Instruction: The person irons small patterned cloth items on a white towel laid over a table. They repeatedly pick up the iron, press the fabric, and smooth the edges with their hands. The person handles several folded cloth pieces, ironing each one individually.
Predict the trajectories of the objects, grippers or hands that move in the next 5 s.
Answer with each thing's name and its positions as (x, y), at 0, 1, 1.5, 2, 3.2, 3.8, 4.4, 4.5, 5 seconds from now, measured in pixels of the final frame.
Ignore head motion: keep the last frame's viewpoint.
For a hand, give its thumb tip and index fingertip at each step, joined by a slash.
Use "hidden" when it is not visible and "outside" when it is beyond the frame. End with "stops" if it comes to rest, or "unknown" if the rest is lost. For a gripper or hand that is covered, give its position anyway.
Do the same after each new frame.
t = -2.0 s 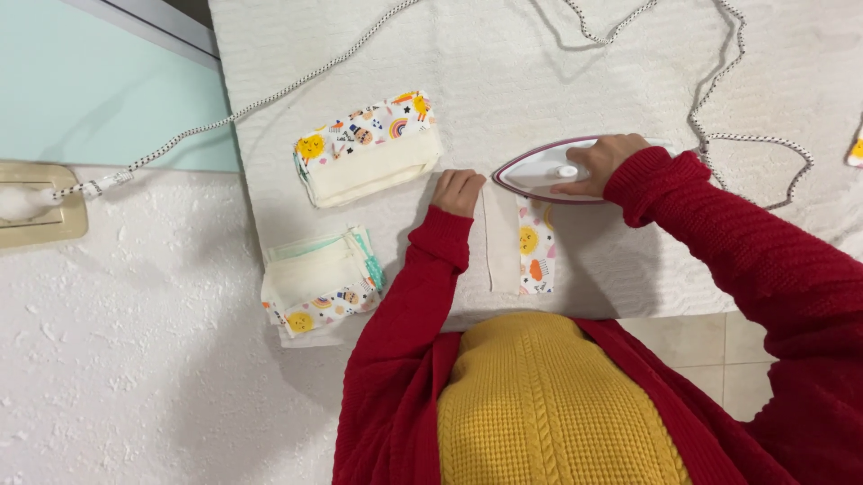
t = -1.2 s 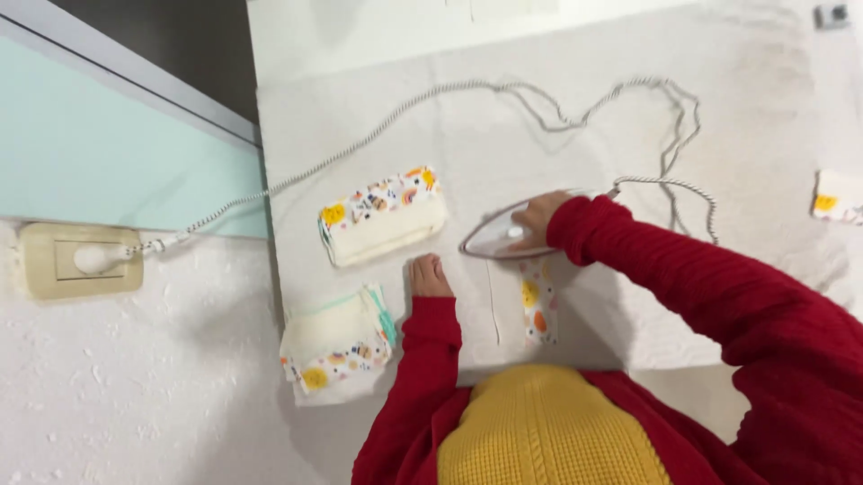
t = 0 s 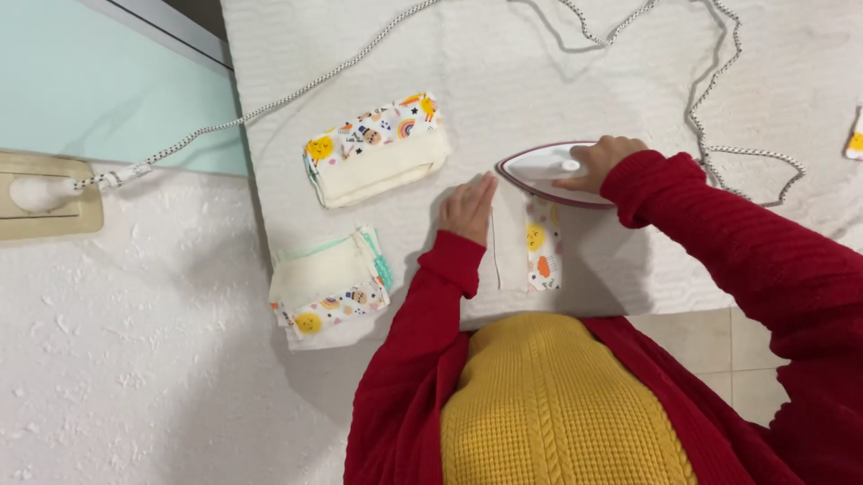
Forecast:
white and maroon iron: (573, 172) (538, 175) stops
left hand: (485, 208)/(493, 179) (457, 200)/(452, 188) (470, 209)/(451, 181) (470, 210)/(453, 182) (471, 210)/(461, 185) stops
right hand: (553, 190)/(582, 170) (513, 194)/(540, 170) (518, 197)/(549, 182) (518, 202)/(546, 183) stops

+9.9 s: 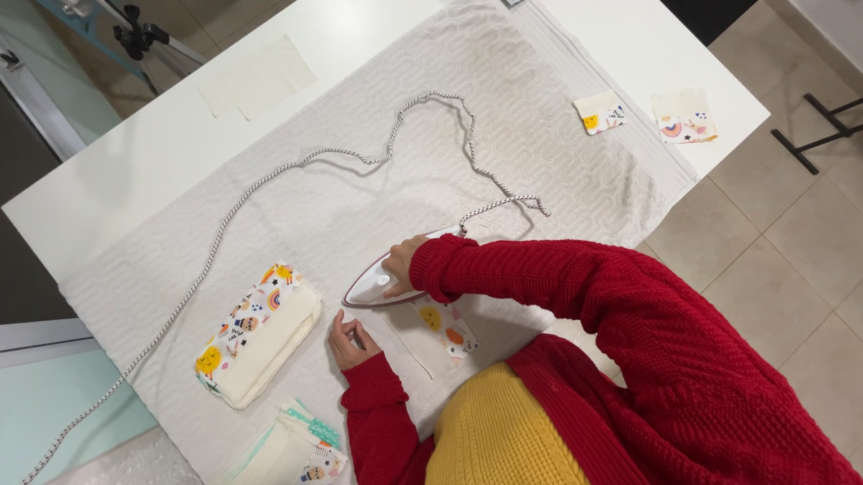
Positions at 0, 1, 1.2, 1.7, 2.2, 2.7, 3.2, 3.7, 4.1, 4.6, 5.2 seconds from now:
white and maroon iron: (394, 272) (449, 256) (467, 243) (480, 219) (480, 219) (480, 219) (480, 219) (480, 219) (480, 219) (480, 219) (465, 254)
cream cloth with sun-print strip: (433, 333) (433, 333) (433, 333) (433, 333) (415, 322) (401, 300) (373, 302) (374, 317) stops
left hand: (358, 325)/(339, 311) (364, 324)/(350, 306) (362, 310)/(357, 295) (381, 275)/(375, 275) (383, 278)/(376, 269) (365, 286)/(352, 268) (389, 359)/(367, 349) (389, 363)/(375, 355) (400, 371)/(378, 362) (401, 375)/(374, 367) (392, 372)/(363, 366)
right hand: (387, 298)/(408, 271) (427, 270)/(451, 246) (446, 251)/(473, 228) (452, 275)/(455, 252) (422, 295)/(422, 260) (433, 312)/(437, 300) (360, 272)/(350, 256) (431, 354)/(430, 347) (436, 349)/(428, 342) (448, 358)/(425, 355) (455, 265)/(473, 234)

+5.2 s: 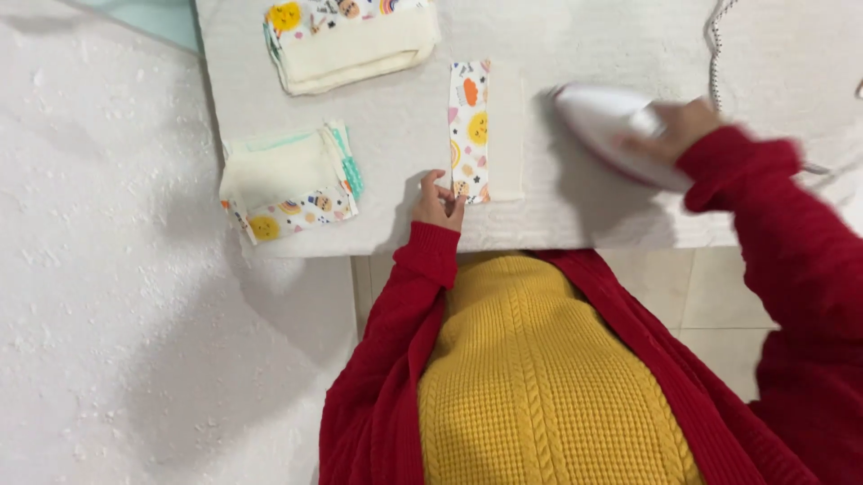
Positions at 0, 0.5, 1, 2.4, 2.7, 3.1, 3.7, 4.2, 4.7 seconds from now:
white and maroon iron: (634, 135) (558, 197) (580, 202) (812, 99) (858, 110) stops
cream cloth with sun-print strip: (485, 132) (484, 126) (484, 125) (490, 160) (528, 153) stops
left hand: (462, 195)/(440, 170) (461, 195)/(441, 172) (460, 196)/(442, 172) (487, 127)/(479, 126) (496, 130)/(489, 136) (509, 101)/(504, 91) (507, 94)/(512, 81) (501, 97)/(503, 84) (499, 97)/(503, 85)
right hand: (618, 137)/(654, 120) (533, 223)/(559, 200) (557, 225)/(582, 206) (642, 85)/(722, 18) (561, 202)/(528, 148) (528, 183)/(529, 169) (530, 93)/(534, 69) (523, 95)/(528, 79) (524, 96)/(528, 80)

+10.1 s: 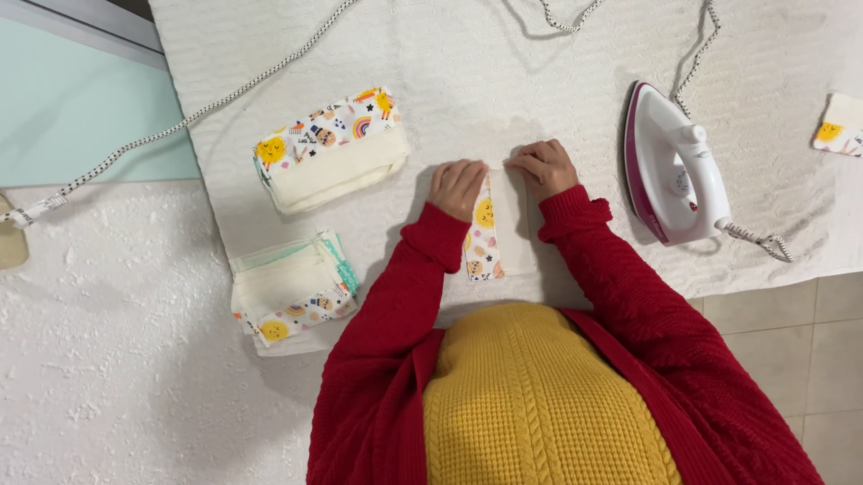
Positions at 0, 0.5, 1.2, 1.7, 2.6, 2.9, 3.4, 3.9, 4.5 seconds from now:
white and maroon iron: (674, 167) (674, 167) (674, 167) (599, 172) (566, 153) (557, 149) (527, 153) (511, 150) (526, 152)
left hand: (469, 183)/(483, 170) (504, 210)/(497, 174) (514, 200)/(506, 166) (515, 199)/(509, 163) (457, 172)/(464, 165) (457, 179)/(465, 171) (425, 201)/(433, 201) (419, 200)/(425, 207) (423, 194)/(432, 186)
right hand: (518, 166)/(511, 161) (517, 162)/(514, 156) (654, 117)/(685, 95) (580, 185)/(609, 160) (546, 177)/(571, 151) (535, 174)/(561, 147) (503, 175)/(529, 149) (481, 174)/(512, 149) (503, 173)/(527, 152)

